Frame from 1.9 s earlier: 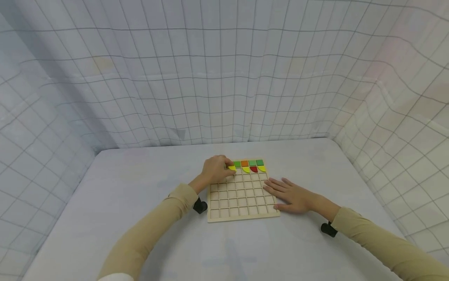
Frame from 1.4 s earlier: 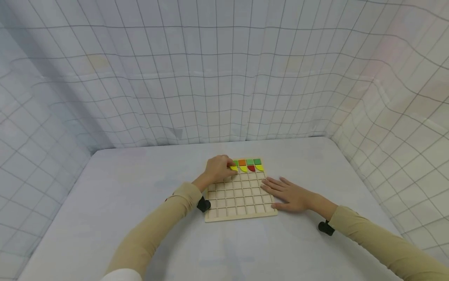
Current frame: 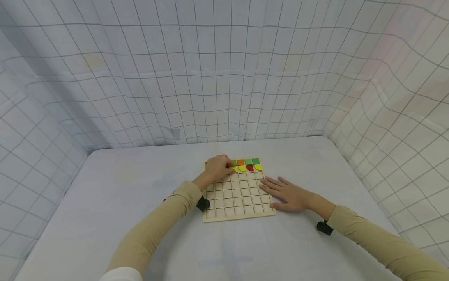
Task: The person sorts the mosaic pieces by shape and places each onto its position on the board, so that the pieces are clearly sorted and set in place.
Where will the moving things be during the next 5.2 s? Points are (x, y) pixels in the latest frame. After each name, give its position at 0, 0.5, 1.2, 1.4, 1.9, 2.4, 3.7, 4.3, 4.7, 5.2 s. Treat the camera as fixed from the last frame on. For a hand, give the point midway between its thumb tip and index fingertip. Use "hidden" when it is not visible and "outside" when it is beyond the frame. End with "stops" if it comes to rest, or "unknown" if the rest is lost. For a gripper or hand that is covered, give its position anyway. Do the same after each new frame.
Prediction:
left hand: (229, 169) (228, 169) (212, 167) (205, 169) (189, 175) (172, 184) (159, 207) (160, 204) stops

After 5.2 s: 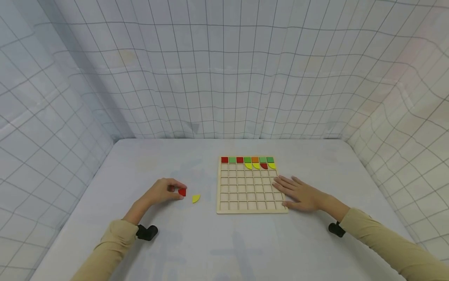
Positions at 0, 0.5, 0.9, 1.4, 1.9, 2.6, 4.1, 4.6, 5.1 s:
red quarter-circle mosaic piece: (182, 192) (182, 191) (183, 191) (183, 190) (187, 185) (206, 181) (236, 165) stops
left hand: (177, 192) (176, 192) (177, 192) (178, 190) (182, 186) (200, 182) (231, 165) (233, 165) (235, 165)

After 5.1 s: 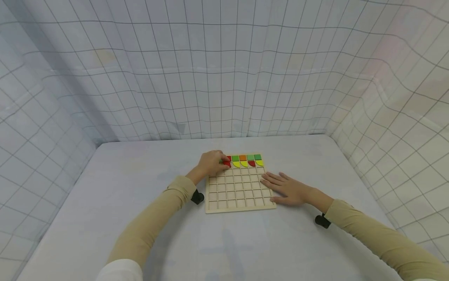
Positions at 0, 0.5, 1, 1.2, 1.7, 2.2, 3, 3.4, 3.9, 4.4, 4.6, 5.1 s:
left hand: (222, 164) (223, 164) (223, 164) (223, 164) (223, 164) (219, 165) (198, 167) (190, 174) (180, 184) (174, 191) (175, 195) (177, 197)

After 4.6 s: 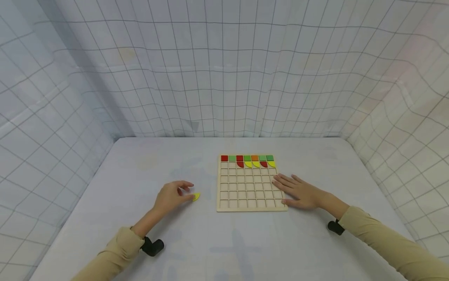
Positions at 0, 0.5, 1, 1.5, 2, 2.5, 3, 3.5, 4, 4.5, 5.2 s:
yellow quarter-circle mosaic piece: (196, 197) (196, 195) (197, 193) (197, 192) (198, 192) (198, 191) (199, 188) (206, 182) (216, 175) (226, 169) (230, 164)
left hand: (187, 191) (189, 193) (188, 191) (191, 192) (191, 192) (192, 192) (194, 188) (200, 183) (210, 175) (221, 170) (224, 164)

